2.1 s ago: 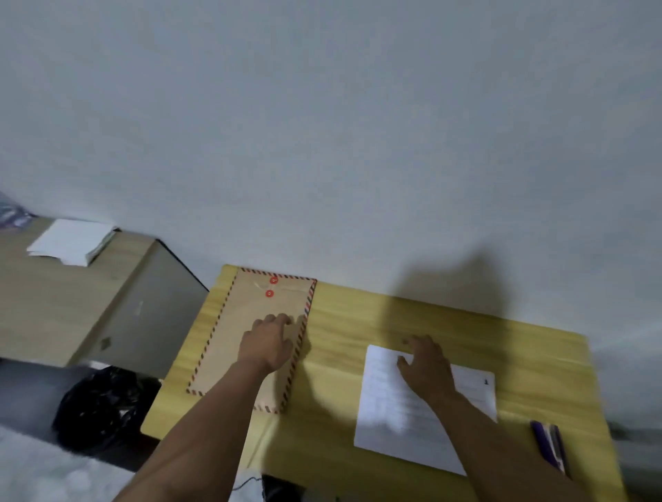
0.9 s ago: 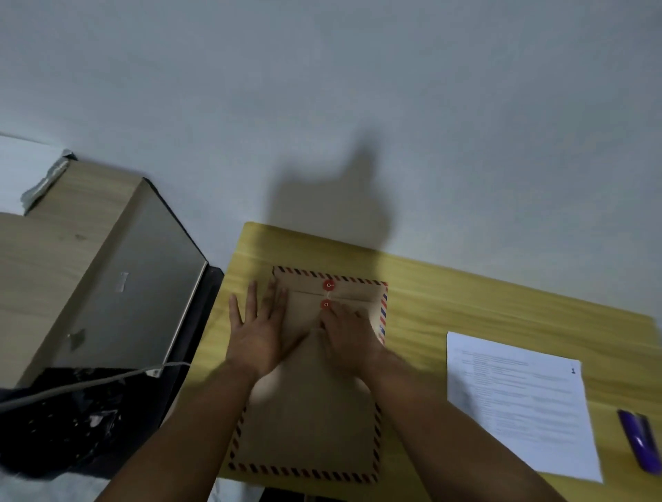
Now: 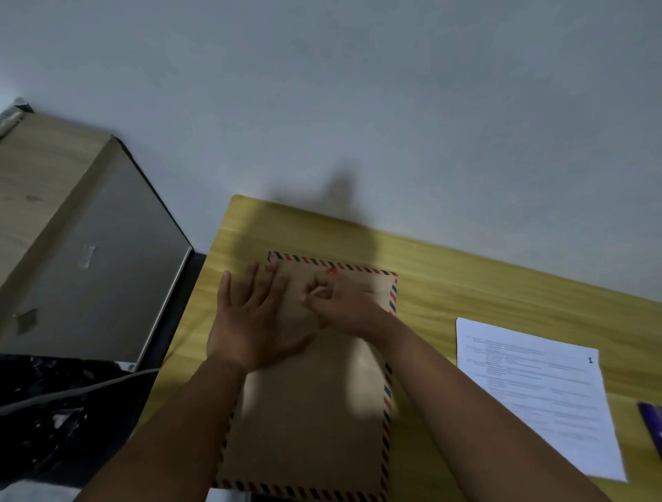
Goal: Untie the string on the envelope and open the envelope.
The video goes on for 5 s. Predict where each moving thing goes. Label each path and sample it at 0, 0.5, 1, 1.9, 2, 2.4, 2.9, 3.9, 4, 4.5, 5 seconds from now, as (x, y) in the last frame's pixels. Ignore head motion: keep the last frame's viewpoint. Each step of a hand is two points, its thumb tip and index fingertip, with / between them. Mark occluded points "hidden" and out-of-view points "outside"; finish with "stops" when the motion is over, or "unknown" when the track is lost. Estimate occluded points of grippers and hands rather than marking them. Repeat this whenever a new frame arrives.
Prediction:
brown string-tie envelope with striped border: (316, 373) (314, 372) (317, 372) (317, 370) (318, 368) (318, 368) (317, 367) (402, 473) (422, 462) (448, 408) (433, 404)
left hand: (313, 331)/(285, 269) (311, 331)/(284, 273) (312, 331)/(284, 272) (313, 329)/(283, 271) (312, 327)/(283, 271) (313, 327)/(282, 268) (312, 328)/(282, 264) (517, 356)/(453, 408) (524, 356)/(469, 398) (520, 364)/(469, 316) (483, 379)/(479, 318)
right hand: (302, 299)/(304, 301) (387, 276)/(387, 284) (301, 272)/(304, 278) (307, 258)/(308, 266) (302, 281)/(303, 290) (375, 264)/(381, 274) (340, 288)/(335, 260) (550, 348)/(556, 405) (585, 361)/(577, 409) (581, 358)/(574, 389) (530, 388)/(511, 349)

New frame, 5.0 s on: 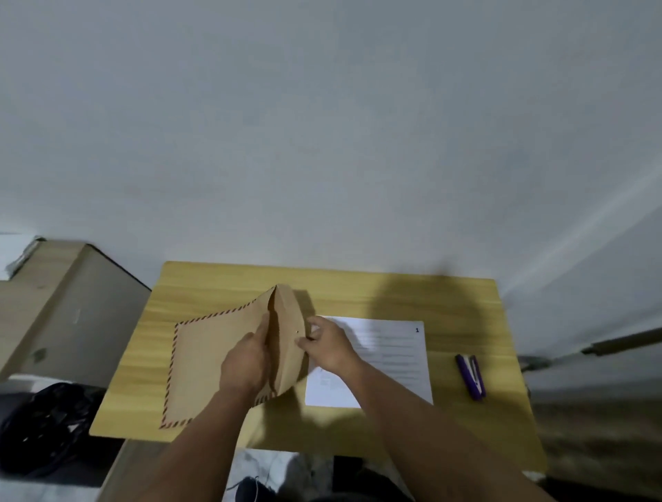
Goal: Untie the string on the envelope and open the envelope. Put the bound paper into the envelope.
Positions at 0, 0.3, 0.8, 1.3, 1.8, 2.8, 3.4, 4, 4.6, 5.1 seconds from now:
brown string-tie envelope with striped border: (228, 357) (208, 364) (207, 360) (206, 361) (206, 369) (210, 382) (237, 360) (239, 350) (254, 348) (254, 355)
stapled white printed papers: (369, 361) (369, 361) (362, 359) (364, 353) (365, 344) (310, 311) (303, 300) (294, 308) (294, 316) (293, 323)
left hand: (265, 342)/(264, 307) (246, 343)/(250, 314) (243, 335)/(243, 310) (240, 341)/(240, 311) (240, 339)/(242, 315) (257, 354)/(257, 325) (277, 326)/(272, 303) (270, 323)/(257, 293) (286, 323)/(277, 286) (277, 328)/(267, 297)
right hand: (294, 342)/(304, 324) (383, 346)/(398, 337) (393, 370)/(434, 359) (403, 371)/(417, 376) (417, 355)/(416, 342) (358, 267)/(342, 229) (323, 272)/(316, 234) (318, 299)/(302, 265) (300, 314)/(285, 295) (310, 322)/(315, 285)

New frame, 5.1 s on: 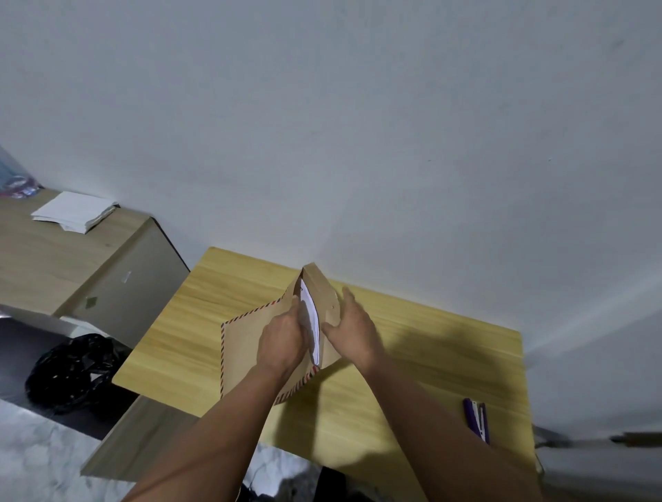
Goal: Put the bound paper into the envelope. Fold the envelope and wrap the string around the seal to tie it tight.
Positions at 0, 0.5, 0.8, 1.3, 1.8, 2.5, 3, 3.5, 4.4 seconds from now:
brown string-tie envelope with striped border: (271, 342) (311, 358) (312, 358) (298, 353) (290, 367) (289, 366) (288, 368) (289, 368) (286, 363)
stapled white printed papers: (311, 323) (319, 302) hidden hidden hidden hidden hidden hidden hidden
left hand: (297, 323)/(294, 293) (291, 306)/(281, 257) (275, 289)/(276, 287) (276, 293)/(281, 288) (300, 321)/(302, 296) (298, 316)/(302, 294) stops
right hand: (328, 324)/(340, 292) (349, 303)/(328, 301) (335, 300)/(329, 287) (346, 301)/(340, 299) (328, 323)/(331, 316) (323, 315)/(328, 309) (319, 311)/(321, 310) (311, 323)/(316, 314) (331, 277)/(326, 273)

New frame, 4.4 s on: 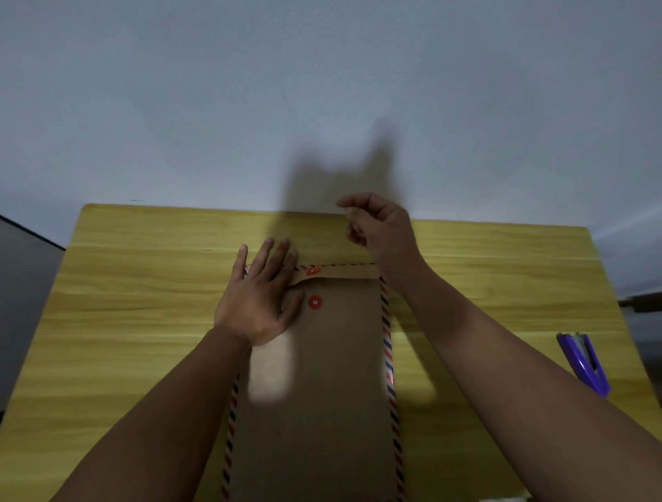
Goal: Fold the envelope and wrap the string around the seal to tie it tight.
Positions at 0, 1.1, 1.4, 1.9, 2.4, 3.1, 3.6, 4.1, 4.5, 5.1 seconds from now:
left hand: (300, 291)/(293, 250) (289, 279)/(293, 256) (289, 280)/(293, 257) (284, 286)/(291, 256) (285, 283)/(292, 256) stops
right hand: (350, 212)/(341, 208) (350, 335)/(344, 320) (338, 337)/(336, 327) (295, 288)/(292, 285) (303, 261)/(305, 259) (340, 292)/(338, 296) (349, 272)/(348, 275) (335, 254)/(332, 250) (345, 269)/(343, 263) (312, 301)/(313, 303)

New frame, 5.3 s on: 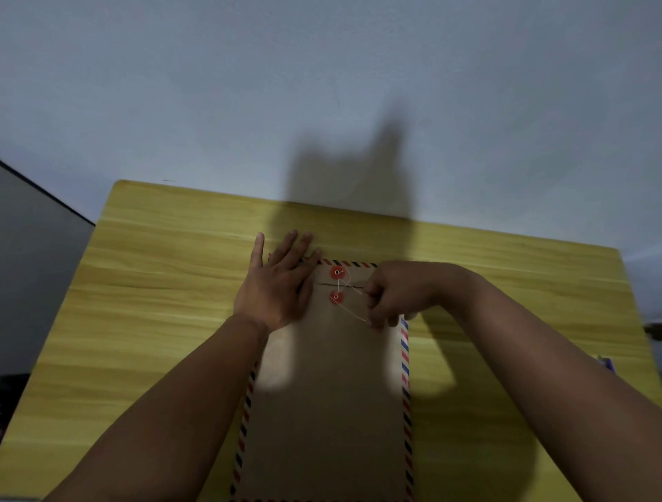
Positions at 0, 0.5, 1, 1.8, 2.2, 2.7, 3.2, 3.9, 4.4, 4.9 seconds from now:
left hand: (310, 275)/(318, 248) (309, 274)/(317, 249) (310, 274)/(318, 249) (309, 274)/(317, 250) (310, 275)/(318, 249) (311, 274)/(318, 249) (312, 275)/(316, 250) (309, 275)/(315, 250) (308, 305)/(297, 254) (314, 325)/(302, 254)
right hand: (373, 321)/(375, 323) (442, 339)/(448, 337) (428, 404)/(433, 408) (344, 292)/(352, 290) (343, 274)/(352, 285) (372, 287)/(361, 281) (366, 312)/(358, 315) (328, 312)/(333, 306) (320, 267)/(322, 271) (337, 260)/(340, 262)

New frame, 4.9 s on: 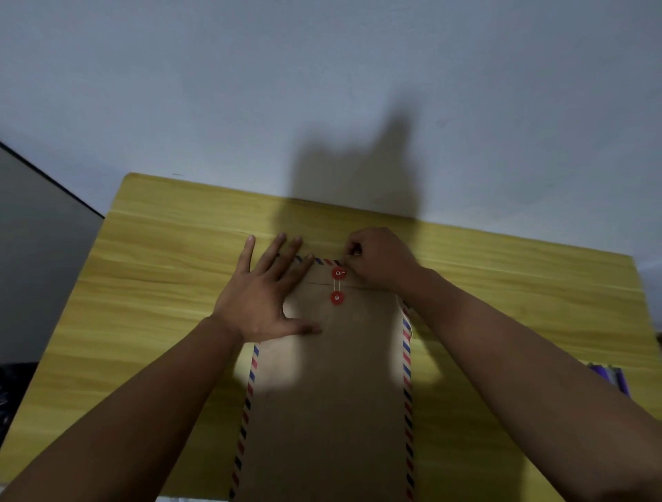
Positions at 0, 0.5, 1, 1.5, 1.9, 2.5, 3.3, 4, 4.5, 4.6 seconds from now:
right hand: (345, 259)/(348, 261) (362, 317)/(364, 317) (338, 323)/(333, 317) (321, 277)/(313, 268) (344, 259)/(348, 257) (358, 317)/(355, 314) (324, 260)/(326, 258) (350, 308)/(357, 306) (337, 322)/(336, 315) (340, 319)/(338, 307)

